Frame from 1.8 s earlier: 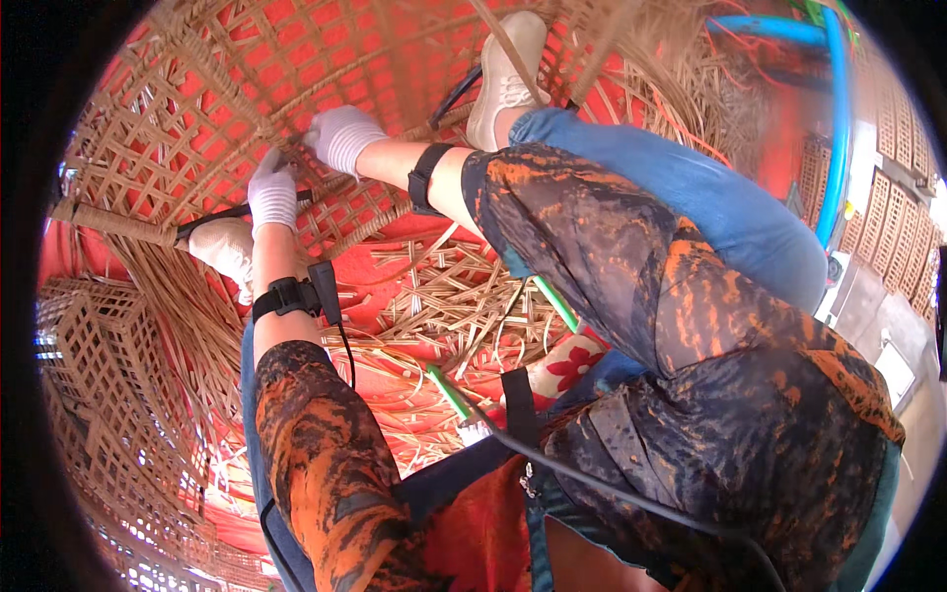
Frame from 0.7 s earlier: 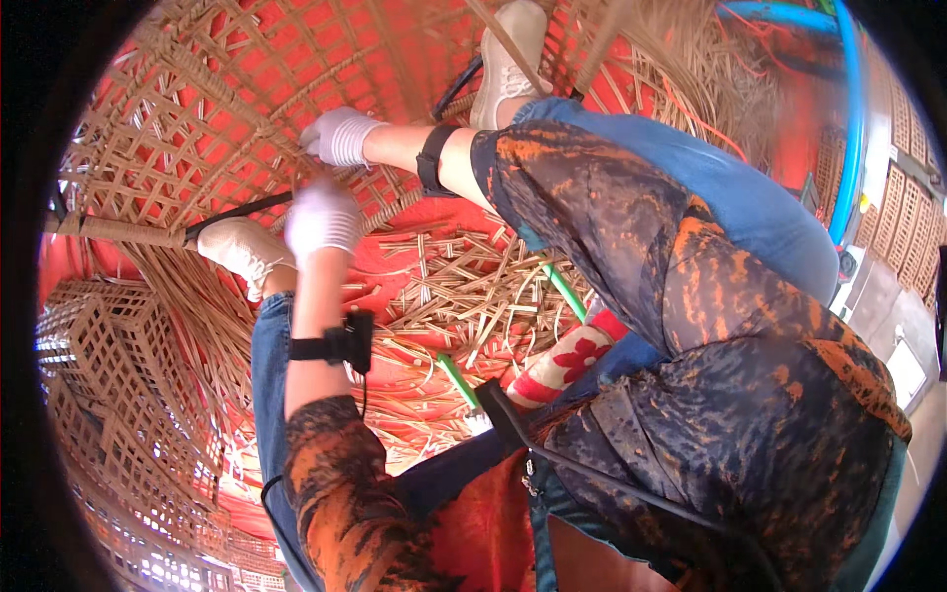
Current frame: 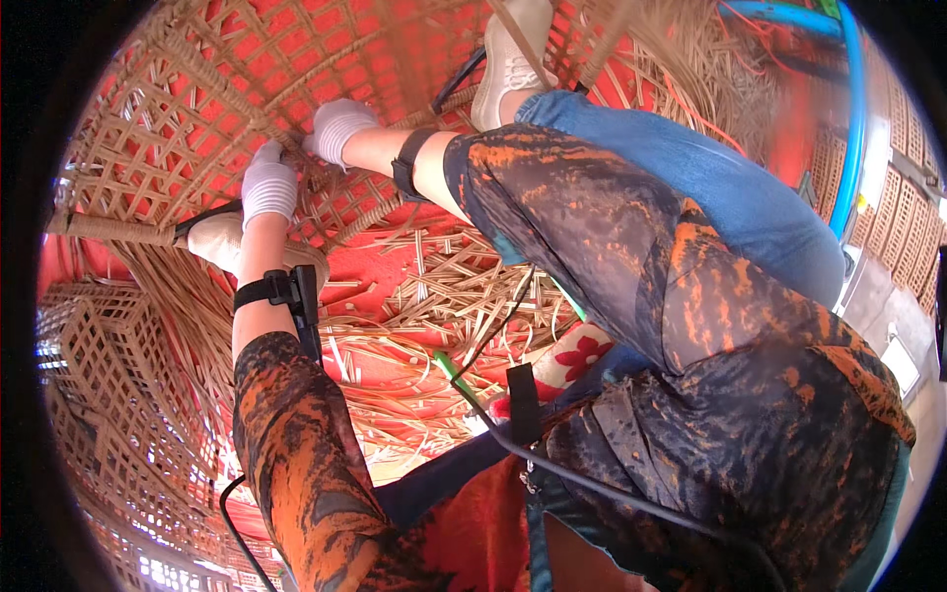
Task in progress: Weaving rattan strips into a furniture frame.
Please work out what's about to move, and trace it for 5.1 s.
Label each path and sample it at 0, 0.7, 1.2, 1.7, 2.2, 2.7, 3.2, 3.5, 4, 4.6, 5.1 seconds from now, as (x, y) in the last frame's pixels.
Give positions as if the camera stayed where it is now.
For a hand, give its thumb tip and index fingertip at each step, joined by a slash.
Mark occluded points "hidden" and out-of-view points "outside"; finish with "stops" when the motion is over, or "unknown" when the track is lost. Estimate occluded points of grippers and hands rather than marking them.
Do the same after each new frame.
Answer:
thin rattan strip: (296, 148) (422, 274) (305, 155) (299, 155) (368, 199) (307, 161) (304, 149) (309, 150) (369, 280) (307, 151) (318, 181)
left hand: (288, 148)/(288, 138) (539, 409)/(522, 409) (299, 156)/(284, 151) (294, 160)/(291, 150) (426, 260)/(422, 259) (316, 173)/(306, 174) (304, 152)/(301, 144) (307, 162)/(294, 158) (490, 309)/(486, 307) (304, 161)/(300, 143) (355, 202)/(338, 211)
right hand: (308, 140)/(328, 133) (320, 181)/(324, 174) (319, 145)/(325, 139) (308, 147)/(329, 146) (305, 165)/(319, 190) (324, 165)/(326, 158) (307, 142)/(328, 144) (321, 145)/(349, 138) (322, 169)/(333, 176) (318, 145)/(335, 143) (319, 158)/(337, 146)

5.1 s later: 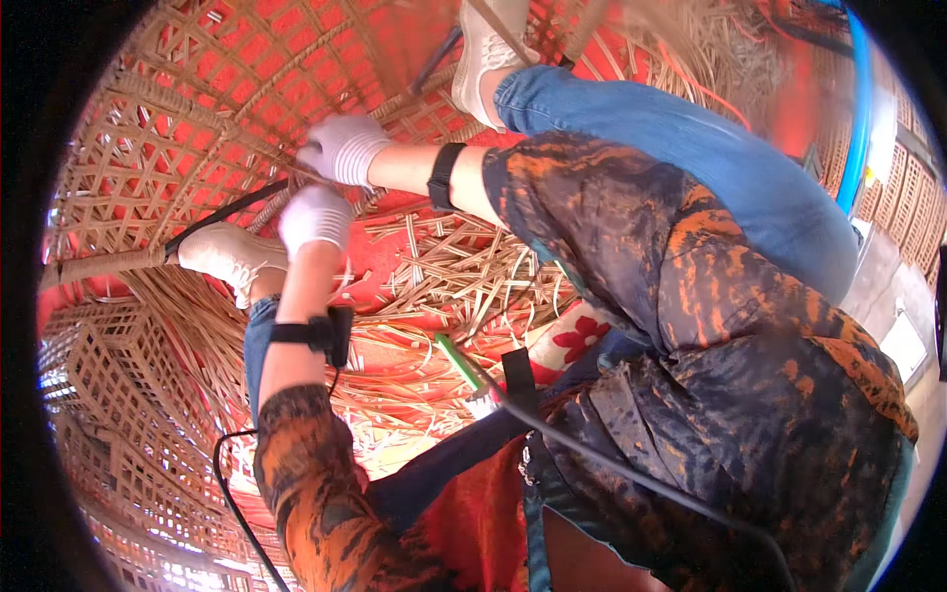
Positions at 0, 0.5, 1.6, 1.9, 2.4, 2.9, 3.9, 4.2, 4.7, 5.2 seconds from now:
thin rattan strip: (305, 175) (303, 156) (392, 190) (302, 156) (301, 152) (305, 151) (302, 153) (300, 153) (371, 220) (306, 161)
left hand: (343, 192)/(328, 202) (297, 171)/(288, 164) (441, 234)/(435, 235) (292, 166)/(281, 156) (302, 156)/(294, 152) (304, 164)/(290, 165) (305, 158)/(295, 155) (301, 161)/(287, 163) (432, 300)/(421, 301) (294, 171)/(290, 169)
right hand: (303, 152)/(322, 138) (322, 147)/(329, 145) (313, 167)/(321, 173) (320, 151)/(327, 147) (317, 136)/(332, 135) (319, 134)/(338, 137) (317, 150)/(313, 147) (316, 154)/(313, 156) (307, 170)/(323, 172) (326, 148)/(333, 144)

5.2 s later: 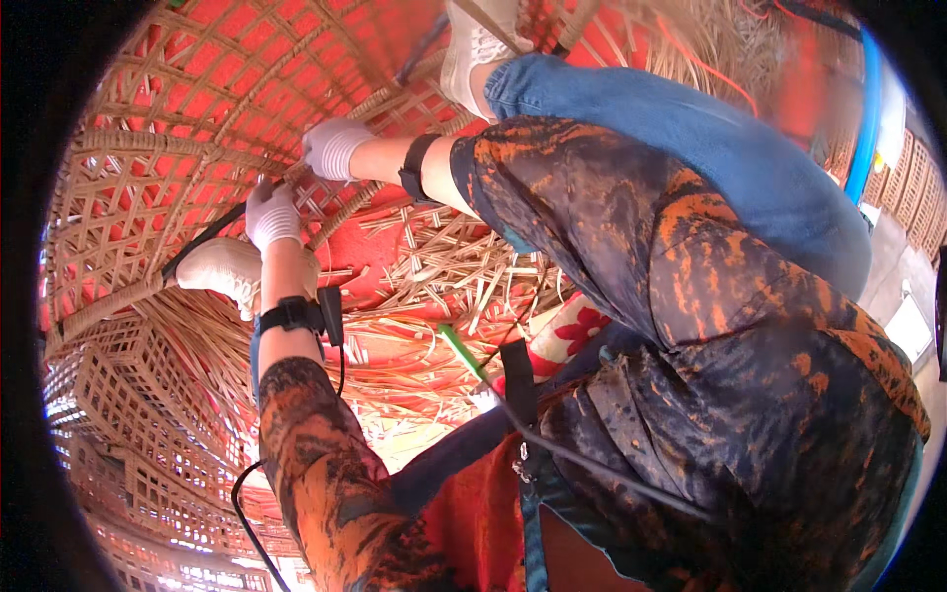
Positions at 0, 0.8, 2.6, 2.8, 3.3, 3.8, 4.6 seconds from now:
thin rattan strip: (293, 172) (370, 138) (326, 220) (416, 245) (304, 157) (301, 160) (323, 138)
left hand: (281, 183)/(277, 181) (295, 158)/(282, 167) (377, 239)/(368, 242) (501, 314)/(500, 306) (298, 162)/(300, 165) (295, 165)/(284, 164) (296, 166)/(287, 169)
right hand: (312, 157)/(319, 152) (312, 173)/(316, 169) (296, 192)/(304, 188) (309, 186)/(310, 176) (326, 182)/(326, 177) (318, 147)/(324, 137) (305, 169)/(302, 158)

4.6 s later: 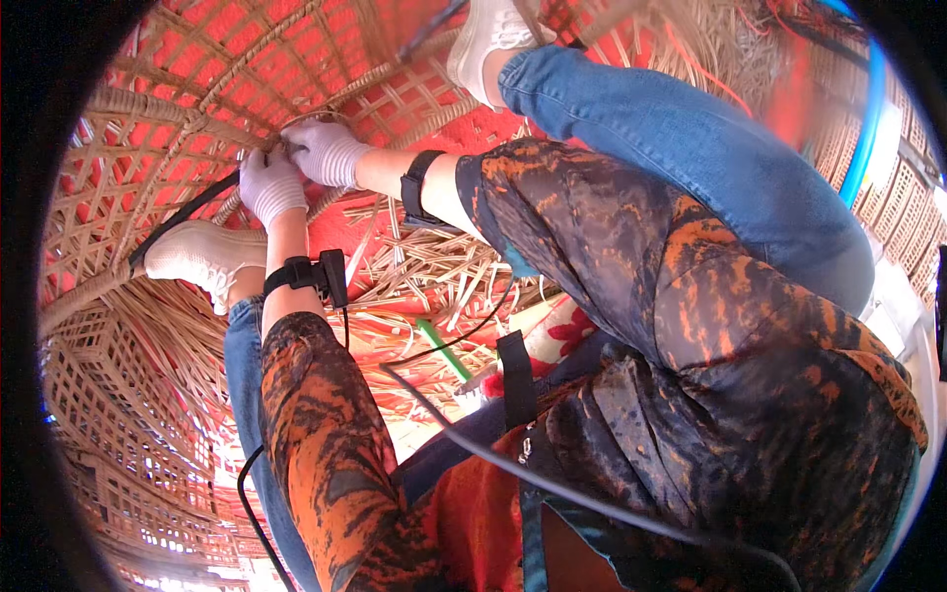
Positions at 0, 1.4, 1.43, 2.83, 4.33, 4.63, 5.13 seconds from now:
woven rattan furniture frame: (228, 89) (228, 89) (228, 89) (228, 89) (228, 89) (217, 84) (217, 111)
thin rattan strip: (311, 117) (264, 165) (264, 168) (319, 217) (292, 182) (327, 187) (434, 187)
left hand: (278, 147)/(268, 150) (286, 194)/(273, 197) (289, 199)/(279, 198) (376, 219)/(379, 224) (261, 175)/(260, 161) (275, 145)/(270, 148) (295, 142)/(302, 147)
right hand: (288, 150)/(285, 138) (280, 167)/(274, 154) (284, 164)/(278, 152) (282, 157)/(283, 141) (389, 226)/(389, 218) (422, 232)/(420, 226) (352, 175)/(363, 162)

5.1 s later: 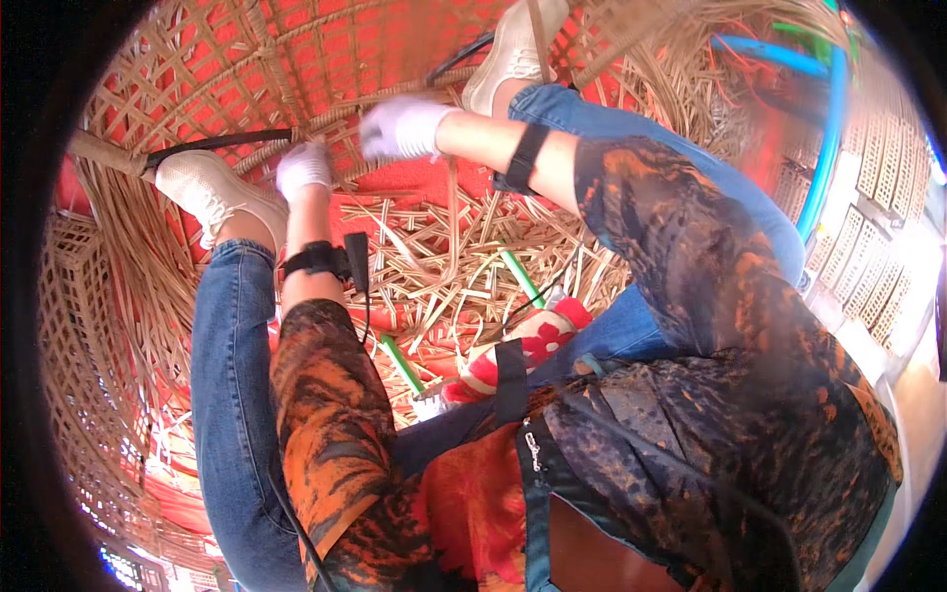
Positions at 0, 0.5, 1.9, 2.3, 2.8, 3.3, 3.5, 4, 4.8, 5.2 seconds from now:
woven rattan furniture frame: (289, 47) (299, 49) (299, 74) (300, 74) (313, 71) (314, 71) (300, 81) outside stops
thin rattan strip: (451, 200) (327, 231) (330, 174) (353, 169) (361, 163) (360, 165) (346, 177) (410, 246) (414, 247) hidden
left hand: (328, 131)/(332, 140) (362, 168)/(352, 168) (326, 162)/(335, 154) (335, 166)/(340, 161) (364, 172)/(365, 170) (362, 172)/(349, 177) (357, 187)/(350, 200) (484, 345)/(479, 346) (477, 328)/(482, 317) (388, 230)/(377, 227)
right hand: (377, 167)/(389, 162) (330, 137)/(336, 135) (315, 165)/(330, 160) (293, 143)/(325, 152) (295, 142)/(331, 147) (296, 135)/(327, 148) (293, 149)/(322, 161) (343, 159)/(352, 151) (379, 192)/(392, 200) (365, 139)/(385, 131)

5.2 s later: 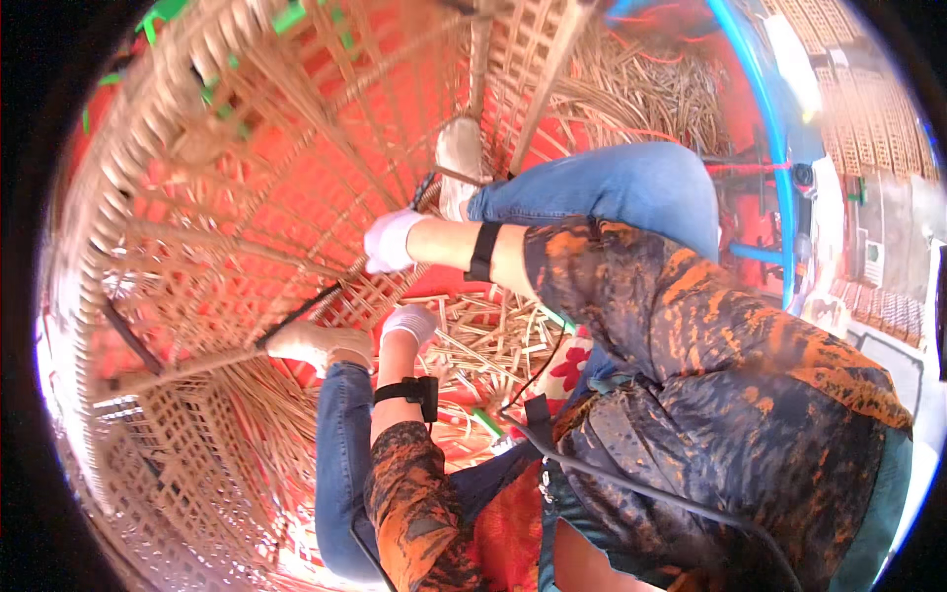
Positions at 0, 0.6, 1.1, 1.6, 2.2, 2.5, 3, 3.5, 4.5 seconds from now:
long flat rattan strip: hidden hidden hidden (482, 47) (577, 178) (568, 191) (535, 279) (554, 302) (373, 213)
left hand: (445, 334)/(437, 334) (384, 330)/(386, 314) (419, 387)/(419, 369) (459, 219)/(447, 204) (391, 107)/(391, 96) (418, 165)/(425, 154) (496, 227)/(483, 210) (522, 241)/(509, 221) (234, 167)/(221, 184)
right hand: (386, 286)/(399, 273) (284, 92)/(282, 77) (376, 153)/(374, 146) (546, 93)/(550, 100) (679, 224)/(668, 216) (691, 216)/(684, 213) (610, 118)/(586, 115) (500, 131)/(494, 130) (307, 92)/(297, 96)

